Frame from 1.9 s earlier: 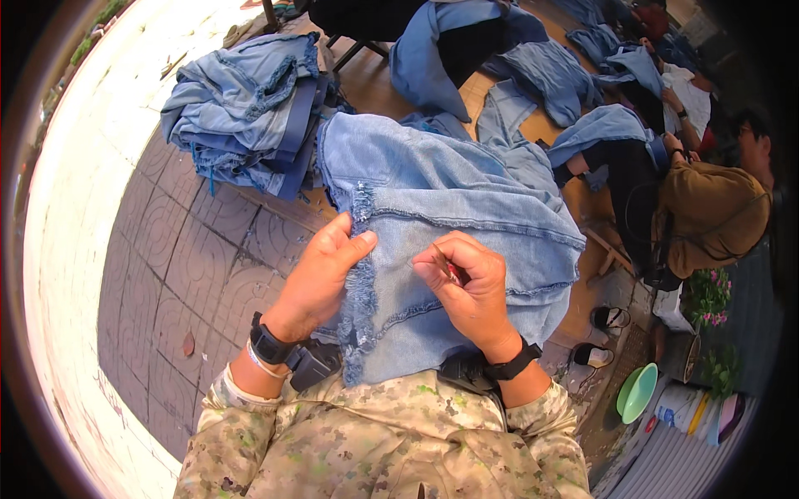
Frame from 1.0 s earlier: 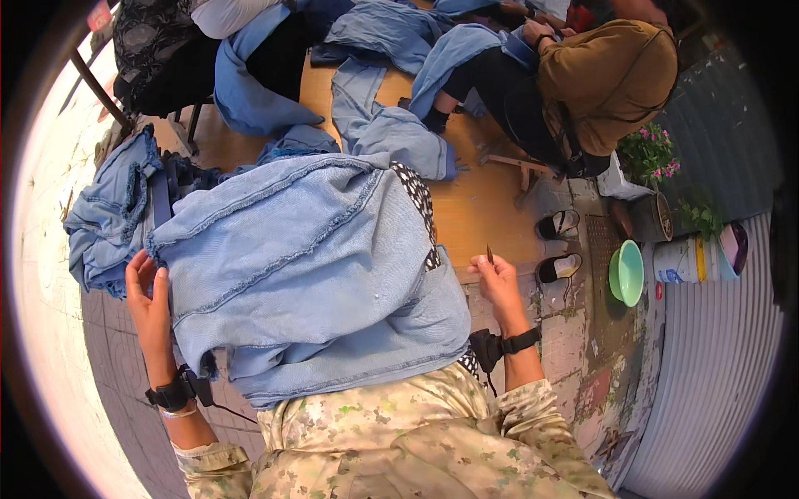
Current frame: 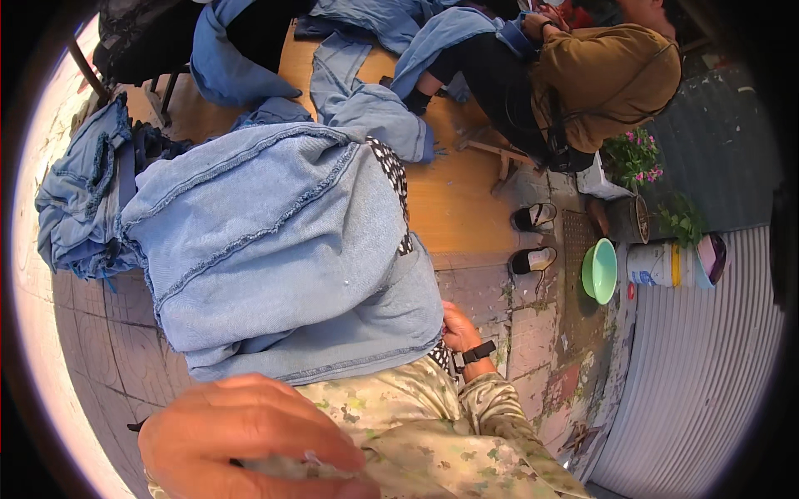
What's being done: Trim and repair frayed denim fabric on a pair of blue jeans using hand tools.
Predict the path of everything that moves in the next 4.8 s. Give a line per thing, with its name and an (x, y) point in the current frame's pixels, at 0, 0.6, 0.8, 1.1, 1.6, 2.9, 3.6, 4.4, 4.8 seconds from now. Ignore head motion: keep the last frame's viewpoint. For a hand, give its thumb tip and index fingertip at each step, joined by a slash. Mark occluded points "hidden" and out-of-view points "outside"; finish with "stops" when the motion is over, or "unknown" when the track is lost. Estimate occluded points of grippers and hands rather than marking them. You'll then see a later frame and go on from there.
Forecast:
light blue jeans with frayed hems: (287, 256) (264, 242) (231, 249) (236, 251) (235, 233) (269, 227) (264, 231) (269, 193) (260, 194)
red-handled thread snips: hidden hidden hidden (568, 262) (369, 309) (335, 296) (377, 156) (396, 132) (391, 138)
left hand: (322, 491)/(357, 435) (305, 313)/(315, 279) (306, 316)/(318, 284) (254, 268)/(289, 235) (252, 267)/(263, 230) (228, 229)/(228, 231) (139, 256)/(122, 227) (273, 191)/(284, 198) (292, 201)/(289, 209)
right hand: (434, 308)/(441, 311) (446, 289)/(439, 295) (458, 287)/(462, 292) (541, 248)/(562, 227) (352, 314)/(322, 293) (351, 291)/(301, 258) (349, 173)/(347, 174) (375, 143)/(374, 149) (370, 150)/(370, 156)

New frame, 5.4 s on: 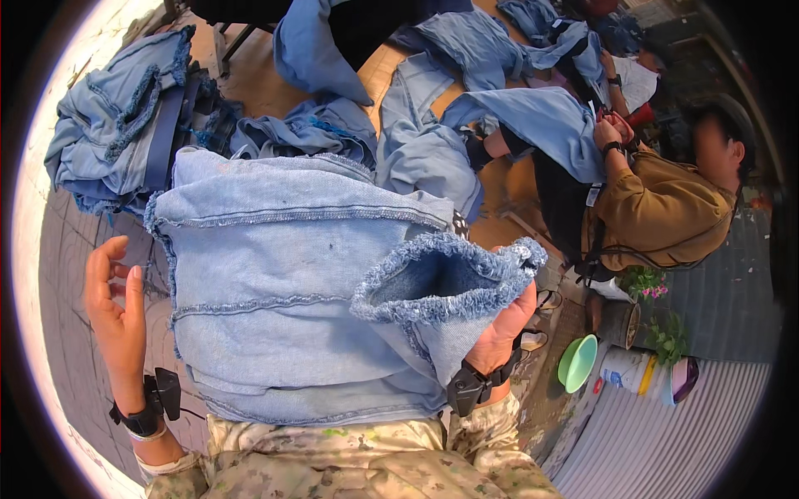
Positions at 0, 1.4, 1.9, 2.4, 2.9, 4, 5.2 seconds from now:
light blue jeans with frayed hems: (318, 284) (355, 278) (352, 305) (343, 314) (333, 298) (355, 266) (344, 299)
red-handled thread snips: hidden hidden (549, 357) (501, 396) (496, 343) (478, 329) (483, 321)
left hand: (133, 264)/(130, 249) (362, 294)/(369, 287) (354, 281)/(358, 291) (360, 302)/(351, 291) (351, 303)/(353, 310) (410, 359)/(427, 340) (354, 328)/(359, 312)
right hand: (515, 267)/(505, 257) (499, 223)/(492, 228) (525, 351)/(517, 345) (474, 387)/(476, 365) (459, 346)/(456, 341) (451, 327)/(439, 338) (459, 322)/(448, 327)

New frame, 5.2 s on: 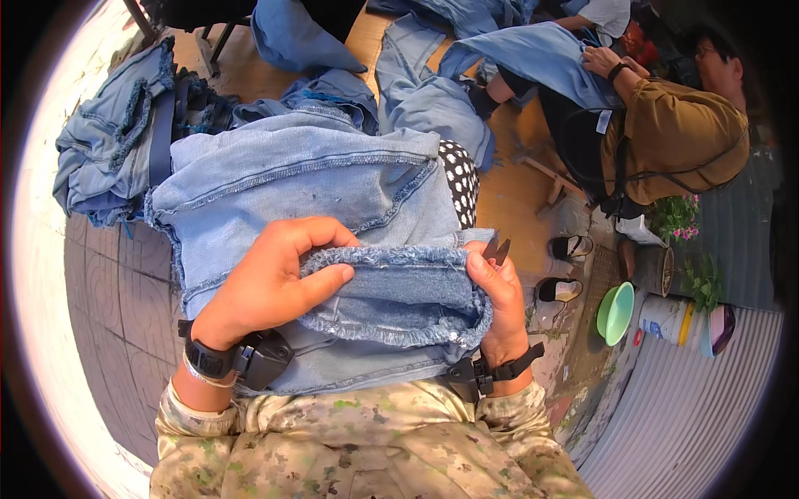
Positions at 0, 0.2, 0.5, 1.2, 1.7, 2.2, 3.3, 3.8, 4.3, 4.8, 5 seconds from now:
light blue jeans with frayed hems: (337, 243) (331, 231) (324, 214) (314, 205) (319, 206) (307, 225) (327, 254) (301, 239) (312, 236) (314, 285) (321, 296)
red-handled thread snips: (496, 252) (491, 247) (505, 279) (419, 259) (402, 260) (438, 282) hidden hidden hidden hidden hidden
left hand: (349, 271)/(355, 254) (348, 260)/(346, 260) (340, 236)/(342, 260) (330, 238)/(347, 254) (333, 240)/(348, 255) (348, 296)/(343, 286) (279, 342)/(246, 268) (209, 278)/(183, 249) (208, 279)/(214, 259) (262, 438)/(265, 390) (282, 427)/(300, 397)
right hand: (469, 256)/(458, 264) (465, 254)/(455, 253) (443, 258)/(452, 228) (372, 256)/(380, 239) (374, 270)/(383, 244) (396, 283)/(405, 265) (579, 313)/(578, 308) (522, 191)/(521, 182) (453, 171)/(459, 155) (561, 268)/(564, 258) (564, 308)/(571, 290)

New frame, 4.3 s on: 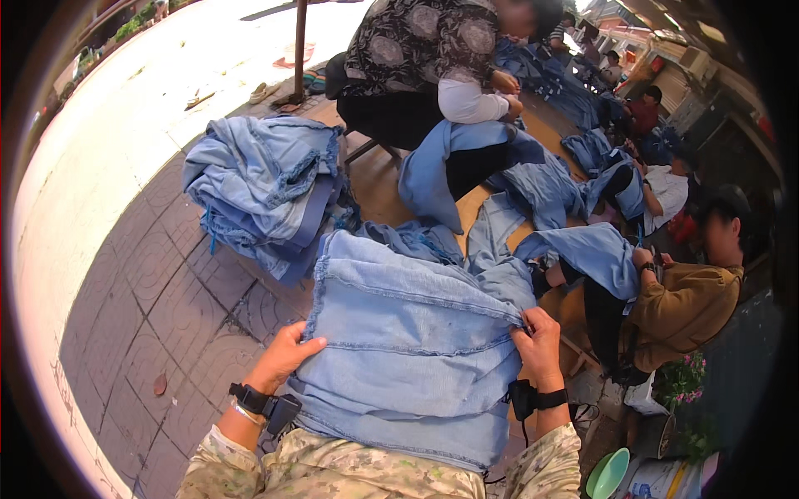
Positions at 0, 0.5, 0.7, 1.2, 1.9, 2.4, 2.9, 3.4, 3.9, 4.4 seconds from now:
light blue jeans with frayed hems: (418, 343) (454, 358) (452, 366) (458, 359) (448, 371) (453, 354) (434, 353) (406, 350) (418, 347) (418, 341)
red-handled thread snips: hidden hidden hidden hidden hidden hidden hidden (508, 371) (511, 390) (509, 387)
left hand: (322, 339)/(324, 328) (361, 449)/(386, 415) (379, 446)/(404, 426) (425, 401)/(442, 401) (480, 487)/(486, 472) (433, 418)/(453, 370) (444, 445)/(470, 412) (432, 454)/(456, 429) (373, 279)/(377, 267) (385, 280)/(389, 279)
right hand: (513, 327)/(519, 318) (566, 397)/(570, 390) (566, 412)/(572, 402) (466, 469)/(490, 431) (643, 455)/(645, 457) (689, 460)/(685, 449) (695, 463)/(689, 458) (499, 369)/(501, 342) (499, 389)/(493, 378) (499, 386)/(493, 375)

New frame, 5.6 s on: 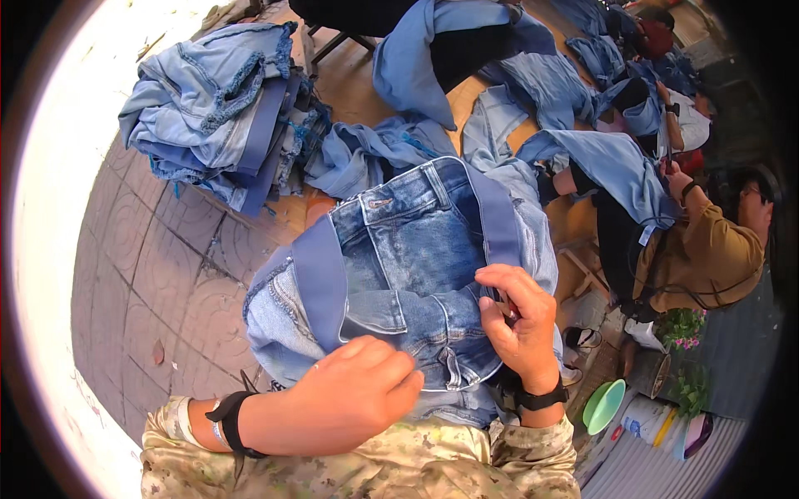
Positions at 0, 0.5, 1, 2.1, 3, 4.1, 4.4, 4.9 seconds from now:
light blue jeans with frayed hems: (399, 287) (411, 288) (418, 290) (437, 295) (437, 288) (433, 288) (436, 289) (441, 289)
red-handled thread snips: (508, 308) (509, 309) hidden (507, 302) (467, 331) (465, 327) (505, 305) (512, 309)
left hand: (390, 413)/(409, 385) (345, 397)/(342, 379) (370, 330)/(385, 311) (408, 338)/(423, 302) (429, 330)/(433, 314) (428, 330)/(430, 315) (431, 330)/(433, 317) (438, 310)/(423, 311)

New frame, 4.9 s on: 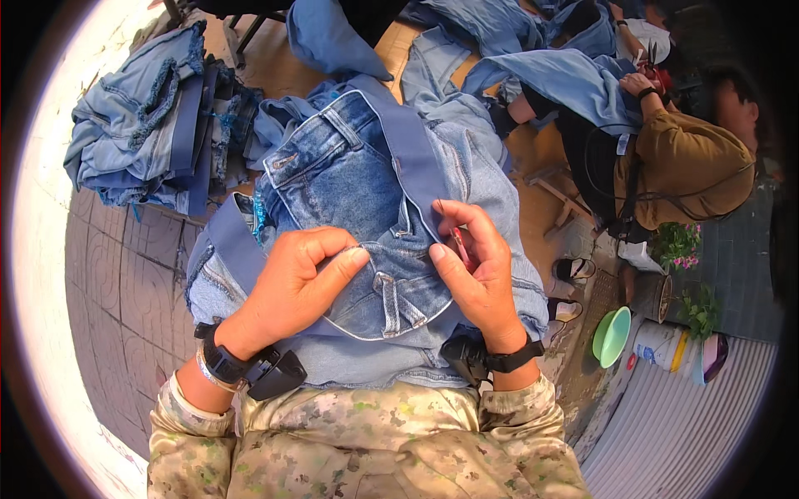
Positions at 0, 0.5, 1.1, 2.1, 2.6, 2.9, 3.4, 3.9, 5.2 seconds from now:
light blue jeans with frayed hems: (368, 237) (367, 239) (376, 250) (403, 244) (382, 240) (385, 241) (396, 259) (371, 270) (368, 243)
red-handled thread snips: (459, 245) (459, 221) (466, 211) (512, 232) (513, 223) (515, 220) (558, 253) (576, 290) (607, 331)
right hand: (435, 252)/(441, 212) (445, 238)/(445, 202) (456, 234)/(447, 199) (511, 239)/(494, 206) (506, 234)/(489, 209) (505, 232)/(490, 207) (551, 256)/(540, 226) (525, 276)/(540, 244) (602, 327)/(604, 321)

